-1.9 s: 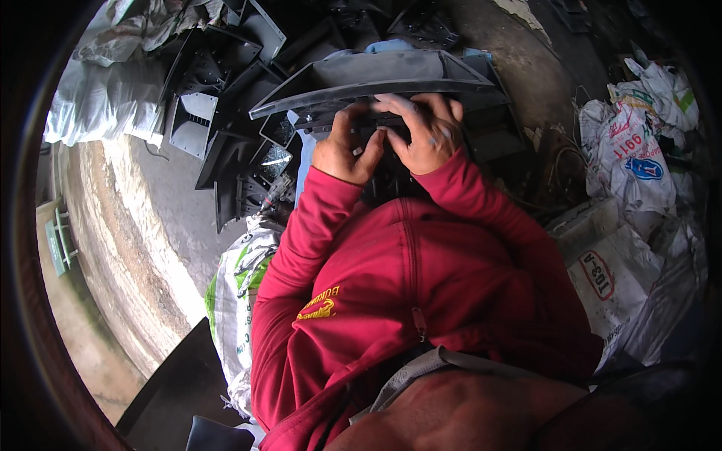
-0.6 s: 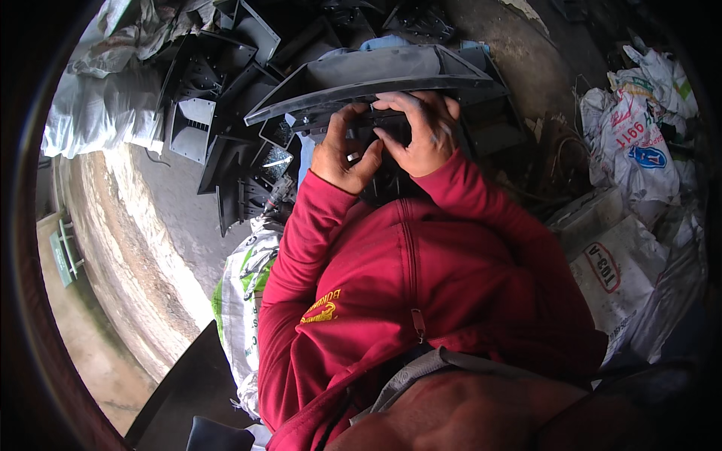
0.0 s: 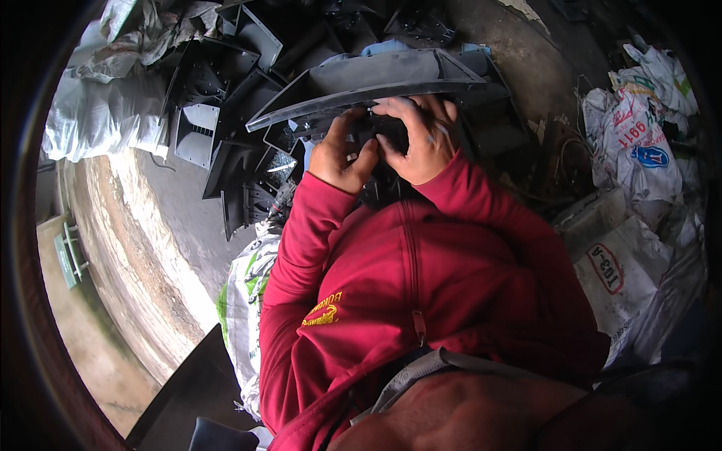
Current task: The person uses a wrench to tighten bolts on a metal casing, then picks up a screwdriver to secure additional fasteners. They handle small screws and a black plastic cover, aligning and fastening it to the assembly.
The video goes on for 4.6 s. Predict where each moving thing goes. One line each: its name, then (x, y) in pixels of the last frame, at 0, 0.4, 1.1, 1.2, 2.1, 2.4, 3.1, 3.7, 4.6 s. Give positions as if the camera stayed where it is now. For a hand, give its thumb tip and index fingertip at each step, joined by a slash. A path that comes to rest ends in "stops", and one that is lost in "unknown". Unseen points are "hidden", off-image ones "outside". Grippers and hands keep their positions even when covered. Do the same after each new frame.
silver wrench: (353, 156) (358, 160) hidden hidden hidden (342, 155) (312, 158) (281, 163) (298, 171)
left hand: (371, 146)/(360, 112) (376, 151)/(357, 111) (372, 145)/(359, 112) (373, 145)/(363, 112) (368, 139)/(360, 112) (361, 140)/(359, 113) (363, 138)/(372, 109) (285, 147)/(307, 138) (330, 142)/(333, 132)
right hand: (385, 136)/(379, 95) (386, 137)/(380, 99) (383, 134)/(371, 100) (382, 136)/(371, 100) (384, 134)/(376, 98) (385, 132)/(378, 98) (384, 131)/(384, 103) (381, 131)/(376, 105) (383, 130)/(364, 98)

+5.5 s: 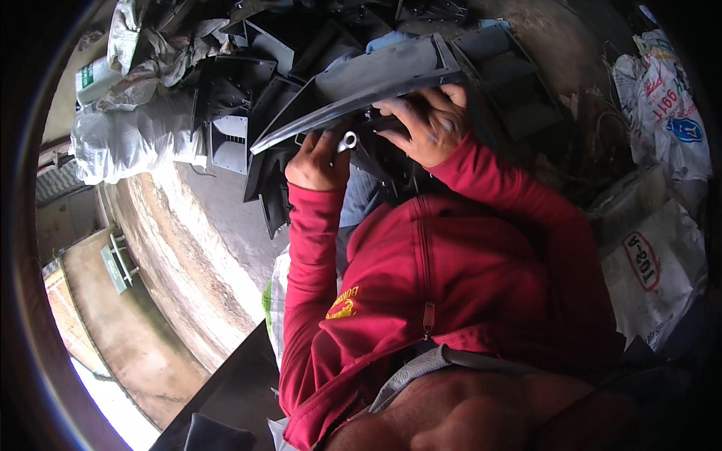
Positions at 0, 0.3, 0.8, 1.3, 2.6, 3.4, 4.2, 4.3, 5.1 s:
silver wrench: (343, 140) (338, 145) (280, 174) (299, 165) (342, 160) (286, 183) (296, 178) (301, 178) (293, 175)
left hand: (350, 145)/(354, 119) (335, 143)/(338, 115) (302, 152)/(301, 142) (328, 132)/(331, 127) (362, 127)/(355, 118) (312, 145)/(320, 137) (317, 139)/(322, 129) (329, 138)/(326, 131) (323, 134)/(323, 125)

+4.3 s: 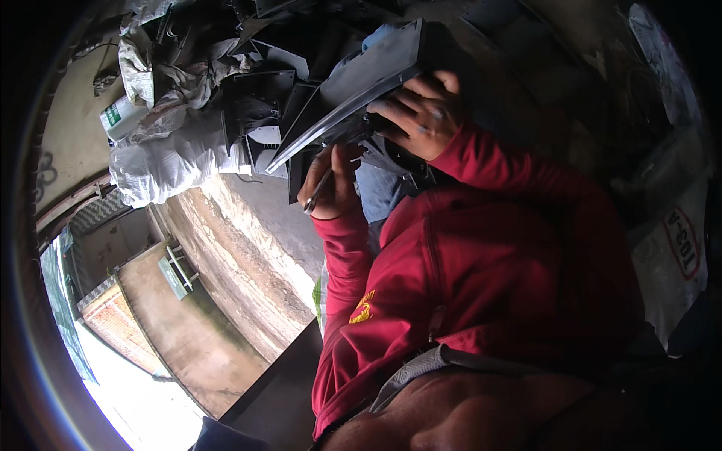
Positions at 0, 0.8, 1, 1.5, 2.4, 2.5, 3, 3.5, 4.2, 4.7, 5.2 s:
silver wrench: (319, 188) (312, 185) (360, 173) (300, 189) (333, 174) (354, 175) (347, 169) (300, 190) (307, 170) (377, 169) (307, 182)
left hand: (337, 148)/(337, 139) (332, 144)/(334, 134) (371, 135)/(368, 121) (312, 152)/(329, 140) (350, 136)/(347, 126) (366, 134)/(363, 121) (362, 134)/(359, 123) (316, 151)/(329, 140) (327, 139)/(341, 130) (378, 138)/(373, 126) (321, 152)/(335, 137)

